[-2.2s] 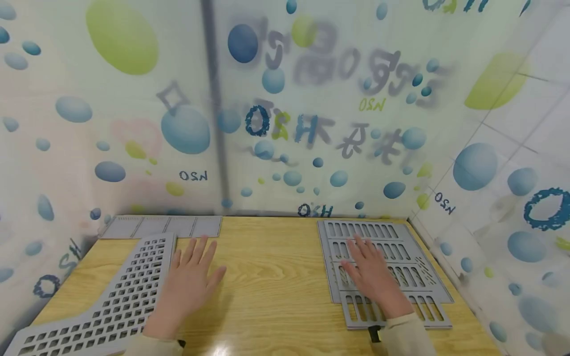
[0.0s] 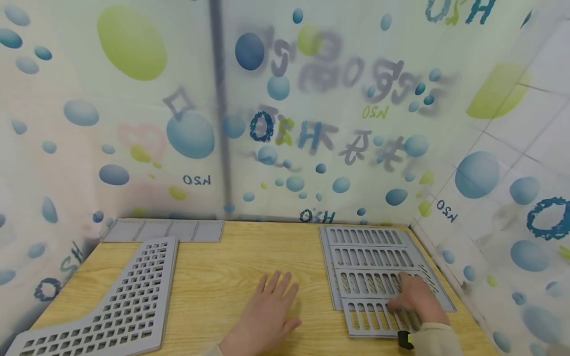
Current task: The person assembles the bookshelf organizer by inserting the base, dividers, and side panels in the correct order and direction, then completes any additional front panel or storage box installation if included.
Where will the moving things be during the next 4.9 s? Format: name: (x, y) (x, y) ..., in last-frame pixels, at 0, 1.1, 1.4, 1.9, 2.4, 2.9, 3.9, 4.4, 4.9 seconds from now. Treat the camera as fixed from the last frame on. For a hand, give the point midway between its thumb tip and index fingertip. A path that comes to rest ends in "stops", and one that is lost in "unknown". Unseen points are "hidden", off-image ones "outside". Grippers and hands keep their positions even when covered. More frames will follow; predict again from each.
gray slotted base panel: (383, 271) (301, 279) (293, 283) (295, 283) (282, 283) (278, 289) stops
gray L-shaped lattice divider: (134, 301) (134, 301) (134, 301) (134, 301) (134, 301) (134, 301) (137, 300) (136, 300) (142, 290)
left hand: (294, 303) (252, 276) (246, 280) (248, 290) (243, 290) (232, 292) (132, 295) (123, 305) unknown
right hand: (391, 294) (314, 302) unknown

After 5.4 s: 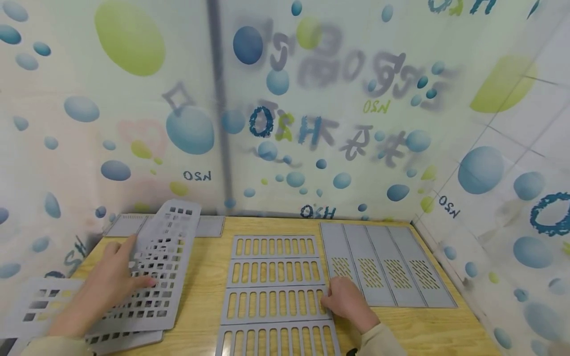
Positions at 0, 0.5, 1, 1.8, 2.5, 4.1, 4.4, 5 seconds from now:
gray slotted base panel: (276, 286) (275, 292) (286, 300) (291, 301) (290, 301) (291, 300) (293, 301) (291, 307)
gray L-shaped lattice divider: (150, 275) (183, 246) (208, 233) (225, 220) (223, 219) (238, 221) (241, 222) (257, 227)
left hand: (140, 257) (177, 234) (199, 225) (217, 212) (216, 212) (191, 232) (193, 232) (206, 234)
right hand: (325, 304) (326, 309) (332, 306) (326, 267) (323, 262) (328, 268) (325, 266) (324, 261)

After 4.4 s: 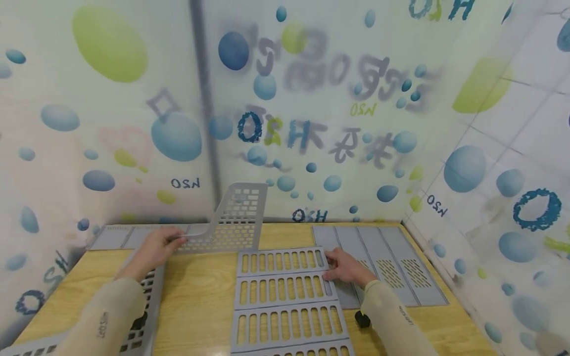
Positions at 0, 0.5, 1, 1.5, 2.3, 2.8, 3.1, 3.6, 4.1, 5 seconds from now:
gray L-shaped lattice divider: (232, 228) (236, 234) (262, 228) (285, 225) (289, 222) stops
gray L-shaped lattice divider: (147, 302) (147, 302) (147, 302) (147, 302) (140, 291) (136, 286) (134, 283) (183, 263) (197, 256) (213, 253)
left hand: (182, 241) (196, 242) (226, 240) (251, 235) unknown
right hand: (319, 269) (317, 264) (317, 265) (317, 264) (326, 291) (325, 285) (325, 285) (326, 287) (325, 287) (322, 282)

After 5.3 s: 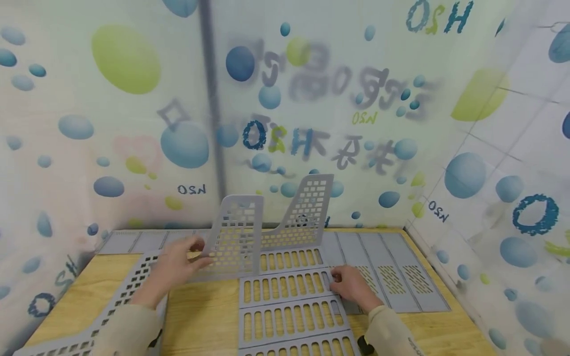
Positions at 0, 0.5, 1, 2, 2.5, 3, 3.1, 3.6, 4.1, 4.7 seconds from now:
gray slotted base panel: (289, 304) (290, 303) (290, 302) (288, 302) (287, 298) (287, 296) (288, 294) (286, 290) stops
gray L-shaped lattice divider: (228, 249) (230, 251) (262, 247) (306, 237) stops
gray L-shaped lattice divider: (127, 295) (127, 295) (127, 295) (127, 295) (139, 296) (145, 297) (146, 298) (195, 267) (208, 266) (222, 269)
left hand: (203, 255) (176, 264) (212, 263) (196, 263) unknown
right hand: (328, 283) (326, 279) (325, 278) (334, 295) (336, 291) (333, 297) (333, 295) (330, 291) stops

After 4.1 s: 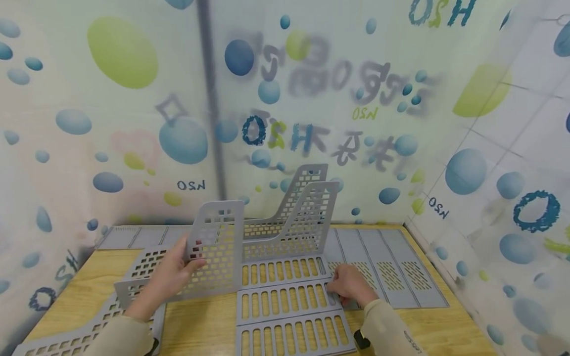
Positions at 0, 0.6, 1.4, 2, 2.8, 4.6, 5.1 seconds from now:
gray slotted base panel: (285, 285) (285, 285) (287, 284) (287, 285) (284, 283) (278, 276) (278, 275)
gray L-shaped lattice divider: (205, 263) (219, 265) (225, 265) (257, 262) (304, 255) (297, 243) (297, 243)
gray L-shaped lattice divider: (114, 312) (114, 312) (114, 312) (114, 312) (114, 312) (135, 310) (145, 297)
left hand: (200, 248) (215, 265) (171, 280) (204, 275) (249, 266) (119, 301) (137, 274)
right hand: (328, 288) (326, 286) (328, 283) (327, 283) (324, 280) (320, 297) (321, 297)

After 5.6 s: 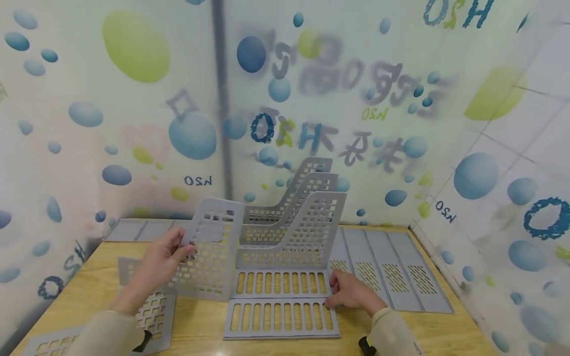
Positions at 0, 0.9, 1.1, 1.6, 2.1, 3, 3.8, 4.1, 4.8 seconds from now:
gray slotted base panel: (281, 273) (281, 272) (281, 271) (282, 271) (278, 301) (280, 301) (281, 292) stops
gray L-shaped lattice divider: (200, 260) (224, 267) (241, 263) (241, 264) (298, 269) (307, 262) stops
gray L-shaped lattice divider: (147, 314) (147, 314) (147, 314) (147, 314) (147, 314) (150, 298) (150, 300) (184, 283) (200, 288)
left hand: (185, 245) (204, 276) (222, 272) (184, 281) (234, 287) (147, 305) (142, 291) (173, 269) (185, 283)
right hand: (324, 296) (322, 295) (323, 294) (324, 293) (323, 297) (327, 310) (324, 299) stops

